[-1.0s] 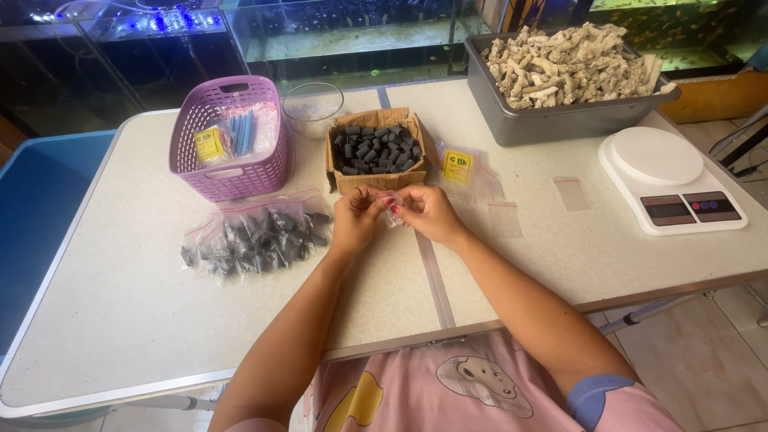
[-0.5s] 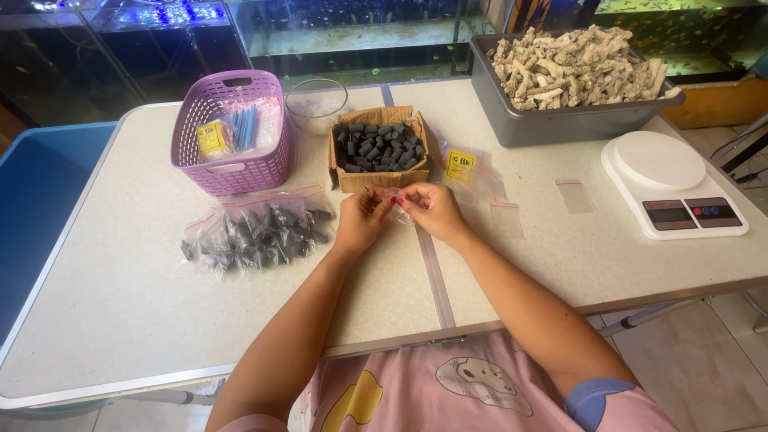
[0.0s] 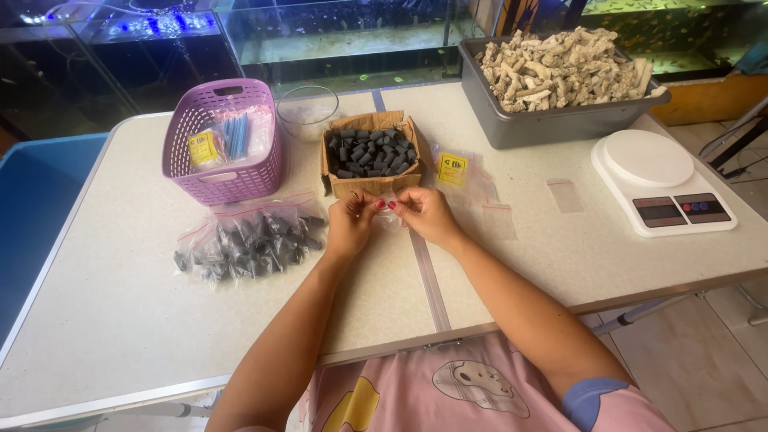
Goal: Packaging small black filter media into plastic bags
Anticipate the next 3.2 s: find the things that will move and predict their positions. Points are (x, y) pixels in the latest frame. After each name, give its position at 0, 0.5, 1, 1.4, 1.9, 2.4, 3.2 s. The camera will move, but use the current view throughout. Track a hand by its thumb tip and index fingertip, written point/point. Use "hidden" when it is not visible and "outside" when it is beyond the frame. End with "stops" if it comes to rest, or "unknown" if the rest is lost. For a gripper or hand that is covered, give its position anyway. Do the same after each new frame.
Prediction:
left hand: (383, 202)/(382, 203) (386, 205)/(382, 205) (382, 195)/(385, 189) (391, 206)/(387, 204) (378, 211)/(388, 211) (406, 226)/(392, 190) (398, 211)/(388, 204)
right hand: (391, 204)/(391, 205) (385, 219)/(386, 211) (393, 205)/(397, 213) (388, 202)/(389, 209) (395, 198)/(390, 192) (395, 204)/(397, 199) (396, 192)/(398, 197)

